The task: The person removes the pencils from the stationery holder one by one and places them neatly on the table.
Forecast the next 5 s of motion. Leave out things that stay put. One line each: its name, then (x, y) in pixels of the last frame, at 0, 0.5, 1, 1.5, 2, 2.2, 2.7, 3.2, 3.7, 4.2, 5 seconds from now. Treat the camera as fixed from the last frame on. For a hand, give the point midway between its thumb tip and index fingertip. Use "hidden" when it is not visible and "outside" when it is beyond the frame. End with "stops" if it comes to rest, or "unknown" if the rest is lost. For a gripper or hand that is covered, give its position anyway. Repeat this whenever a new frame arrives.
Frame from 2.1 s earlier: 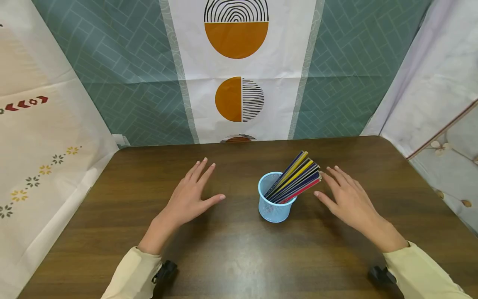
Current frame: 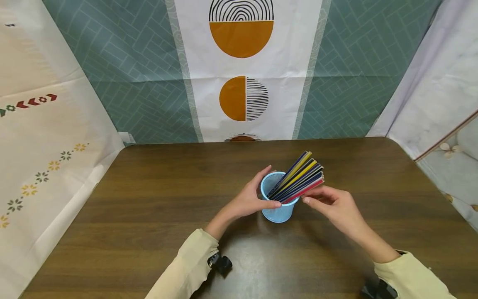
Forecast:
red pencil: (299, 194) (299, 194) (290, 191) (291, 192) (298, 187) (300, 182) (306, 160) (313, 151) (314, 156) (323, 159) (326, 172)
right hand: (302, 198) (297, 195) (293, 192) (294, 192) (303, 185) (306, 181) (308, 156) (314, 138) (317, 136) (322, 143) (322, 150)

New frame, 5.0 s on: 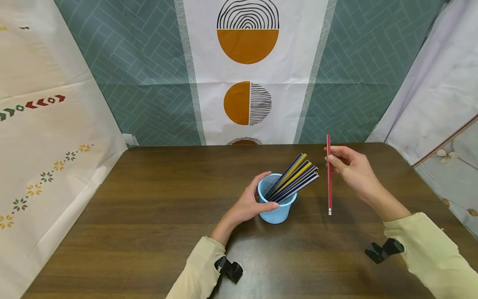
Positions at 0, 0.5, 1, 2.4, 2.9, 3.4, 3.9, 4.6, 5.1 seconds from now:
red pencil: (329, 174) (323, 182) (313, 194) (308, 214) (308, 213) (303, 214) stops
right hand: (325, 154) (319, 161) (309, 173) (302, 190) stops

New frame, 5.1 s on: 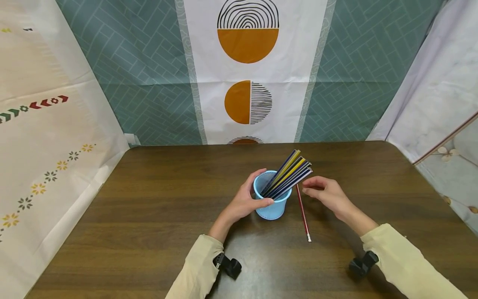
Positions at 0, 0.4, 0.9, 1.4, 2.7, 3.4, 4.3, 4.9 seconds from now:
dark blue striped pencil: hidden hidden (290, 185) (290, 186) (297, 181) (302, 178) (311, 164) (314, 166)
right hand: (302, 188) (298, 189) (294, 188) (292, 185) (302, 180) (307, 175) (315, 157) (315, 153)

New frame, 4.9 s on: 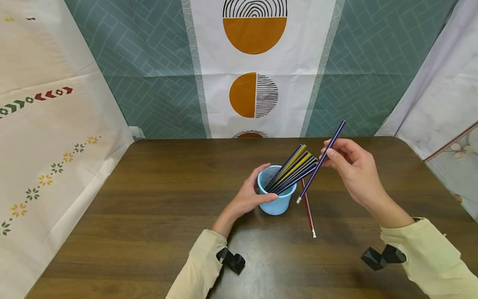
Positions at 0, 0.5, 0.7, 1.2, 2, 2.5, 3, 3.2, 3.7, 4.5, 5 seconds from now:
dark blue striped pencil: (321, 162) (331, 167) (332, 169) (326, 182) (321, 203) (318, 207) (315, 207) stops
right hand: (323, 149) (328, 151) (329, 153) (321, 162) (315, 179) (311, 186) stops

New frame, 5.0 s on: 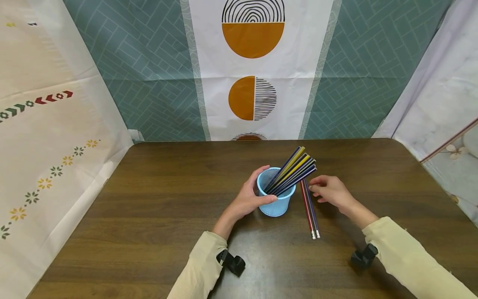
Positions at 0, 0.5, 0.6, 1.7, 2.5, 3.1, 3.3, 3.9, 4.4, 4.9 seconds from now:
dark blue striped pencil: hidden (294, 182) (294, 182) (294, 182) (296, 182) (302, 175) (304, 174) (310, 167) (318, 161) (325, 166)
right hand: (308, 186) (305, 184) (305, 184) (295, 181) (300, 181) (307, 175) (309, 172) (320, 161) (326, 149) (329, 149)

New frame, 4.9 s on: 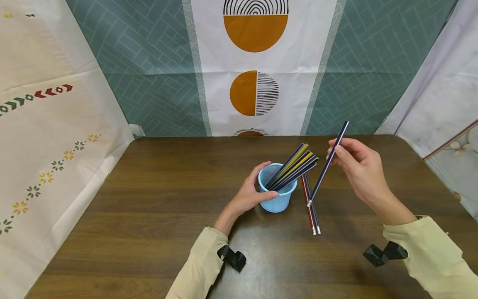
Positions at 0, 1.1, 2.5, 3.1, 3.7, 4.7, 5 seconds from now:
dark blue striped pencil: (328, 164) (329, 179) (322, 201) stops
right hand: (332, 146) (324, 157) (312, 179) (312, 180) (313, 180) (314, 181) (314, 177)

